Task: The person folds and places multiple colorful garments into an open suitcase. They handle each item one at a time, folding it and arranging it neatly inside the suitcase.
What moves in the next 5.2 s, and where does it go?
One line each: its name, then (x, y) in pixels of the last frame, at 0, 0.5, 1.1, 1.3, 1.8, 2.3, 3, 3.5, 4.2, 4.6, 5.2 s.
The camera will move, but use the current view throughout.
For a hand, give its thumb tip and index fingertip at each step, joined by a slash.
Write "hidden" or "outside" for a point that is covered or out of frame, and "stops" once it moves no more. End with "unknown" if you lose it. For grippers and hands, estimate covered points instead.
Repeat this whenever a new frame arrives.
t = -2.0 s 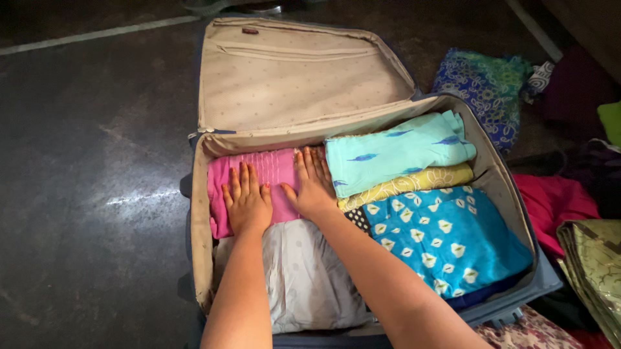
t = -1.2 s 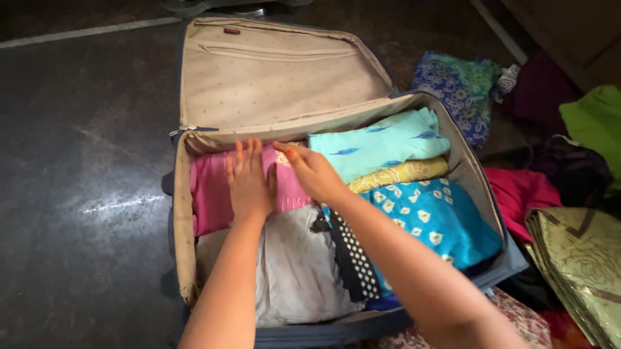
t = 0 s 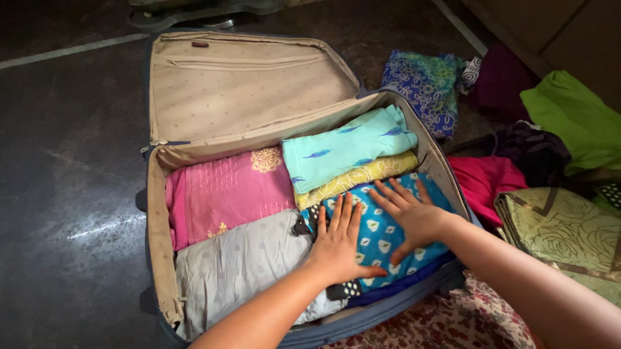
light green cloth with gold zigzag and rose pattern: (565, 240) (565, 240) (565, 240) (565, 240) (565, 240) (565, 240) (565, 240) (565, 240) (576, 202) (476, 158) (317, 196)
left hand: (383, 277)/(354, 203) (380, 280)/(356, 204) (379, 277)/(356, 203) (380, 278)/(357, 204) (378, 276)/(357, 202) (379, 273)/(363, 198) (509, 254)/(504, 207) (530, 270)/(534, 222) (518, 259)/(513, 209) (489, 235)/(443, 161) (298, 217)/(293, 192)

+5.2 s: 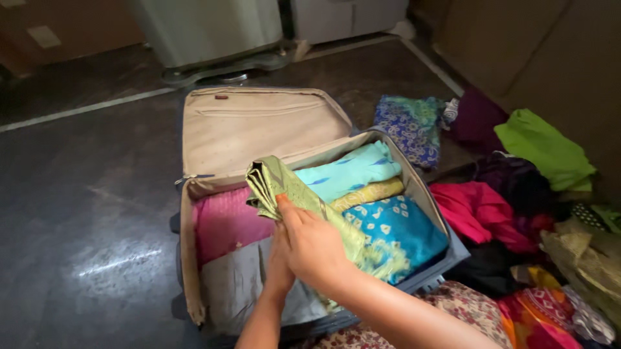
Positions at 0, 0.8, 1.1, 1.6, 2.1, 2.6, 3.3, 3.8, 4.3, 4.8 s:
light green cloth with gold zigzag and rose pattern: (315, 218) (274, 256) (301, 243) (318, 242) (295, 234) (301, 235) (302, 221) (285, 197) (291, 207) (285, 209)
left hand: (300, 233)/(296, 214) (223, 227)/(262, 225) (237, 226)/(259, 229) (260, 265)/(255, 235) (225, 239)/(212, 221) (228, 241)/(199, 225) (207, 227)/(202, 220) (204, 223)/(198, 217) (225, 226)/(211, 219) (226, 226)/(212, 220)
right hand: (282, 229)/(281, 195) (272, 238)/(270, 208) (336, 189)/(332, 172) (380, 183)/(370, 180) (374, 213)/(361, 178) (382, 215)/(363, 171) (347, 136)/(340, 138) (333, 113)/(337, 118) (337, 133)/(341, 123) (329, 281)/(308, 237)

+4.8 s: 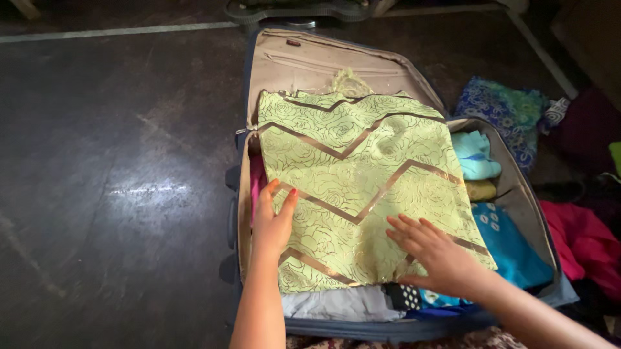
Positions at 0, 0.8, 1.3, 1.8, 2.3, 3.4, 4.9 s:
light green cloth with gold zigzag and rose pattern: (364, 189) (369, 193) (387, 216) (383, 244) (388, 241) (396, 242) (400, 186)
left hand: (294, 192)/(276, 180) (289, 193)/(274, 183) (296, 205)/(291, 192) (303, 233)/(293, 230) (300, 232)/(294, 226) (284, 234)/(296, 213) (302, 206)/(296, 208)
right hand: (397, 282)/(383, 228) (451, 257)/(413, 229) (511, 306)/(460, 279) outside (459, 195)/(466, 176) (518, 293)/(485, 245) (478, 184)/(467, 192)

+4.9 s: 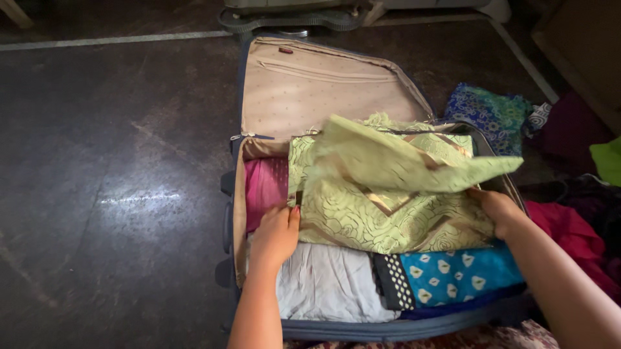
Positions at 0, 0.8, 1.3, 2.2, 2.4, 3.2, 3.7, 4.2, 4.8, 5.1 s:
light green cloth with gold zigzag and rose pattern: (393, 189) (392, 188) (385, 191) (380, 189) (382, 190) (386, 191) (392, 173) (389, 199) (384, 235) (382, 243)
left hand: (297, 210)/(291, 213) (306, 221)/(299, 215) (324, 230)/(308, 201) (360, 262)/(343, 217) (361, 254)/(342, 214) (363, 255)/(347, 215) (365, 248)/(349, 205) (357, 221)/(322, 179) (305, 232)/(335, 203) (328, 270)/(348, 255)
right hand: (468, 187)/(457, 195) (474, 185)/(468, 187) (426, 189)/(442, 164) (429, 173)/(458, 149) (452, 189)/(489, 172) (457, 186)/(457, 187) (466, 146)/(469, 139) unknown

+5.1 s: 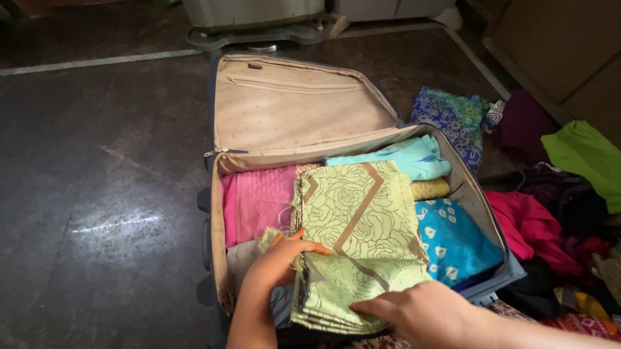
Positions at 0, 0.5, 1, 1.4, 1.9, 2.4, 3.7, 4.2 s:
light green cloth with gold zigzag and rose pattern: (357, 238) (364, 207) (353, 206) (357, 206) (354, 207) (287, 183) (279, 189) (274, 190)
left hand: (310, 270)/(327, 254) (314, 236)/(293, 227) (304, 229)/(284, 216) (303, 230)/(284, 218) (307, 228)/(290, 235) (244, 215)/(223, 204) (251, 238)/(233, 201) (255, 231)/(236, 205)
right hand: (397, 327)/(354, 302) (367, 177)/(361, 162) (352, 172)/(351, 160) (402, 189)/(420, 173) (400, 198)/(398, 193) (335, 175)/(334, 163) (322, 183)/(338, 160) (325, 189)/(333, 162)

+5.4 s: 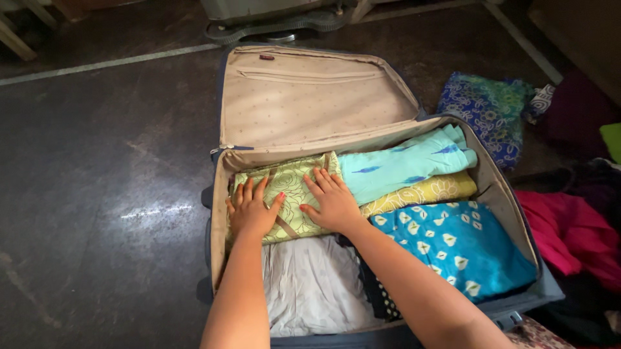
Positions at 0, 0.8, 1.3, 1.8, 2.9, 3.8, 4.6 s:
turquoise cloth with blue leaf motifs: (406, 163) (411, 167) (416, 173) (415, 170) (403, 175) (411, 173) (409, 173)
left hand: (283, 196)/(263, 178) (344, 202)/(335, 173) (343, 199)/(335, 172) (380, 228)/(378, 188) (380, 235)/(375, 188) (378, 228)/(376, 189) (376, 225)/(377, 189)
right hand: (302, 206)/(308, 174) (399, 193)/(379, 168) (404, 203)/(386, 177) (396, 194)/(401, 170) (410, 183)/(427, 158) (438, 157)/(446, 146) (499, 138)/(494, 133)

